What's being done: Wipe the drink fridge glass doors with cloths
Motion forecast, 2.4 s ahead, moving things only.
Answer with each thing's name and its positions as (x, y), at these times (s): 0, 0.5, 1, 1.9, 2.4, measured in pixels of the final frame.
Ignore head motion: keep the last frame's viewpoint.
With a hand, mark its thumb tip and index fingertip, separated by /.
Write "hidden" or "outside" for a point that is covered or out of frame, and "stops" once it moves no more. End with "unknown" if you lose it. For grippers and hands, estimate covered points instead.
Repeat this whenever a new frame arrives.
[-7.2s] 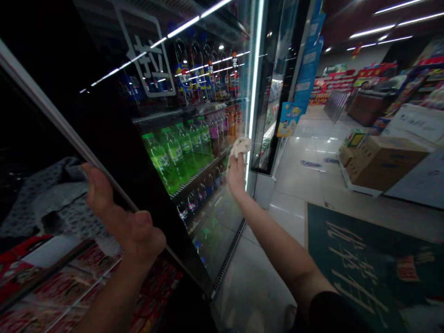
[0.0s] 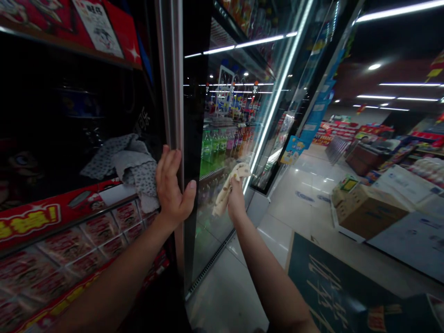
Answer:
cream polka-dot cloth: (230, 187) (223, 235) (155, 249) (124, 261) (161, 256)
glass fridge door: (229, 139) (229, 139) (229, 139) (237, 137) (251, 168)
left hand: (194, 183)/(179, 153) (197, 218)/(176, 179) (166, 235)/(154, 224) (132, 249)/(117, 242) (167, 248)/(162, 238)
right hand: (233, 177)/(232, 173) (223, 191)/(215, 183) (159, 229)/(160, 203) (158, 153)/(169, 165) (217, 181)/(234, 189)

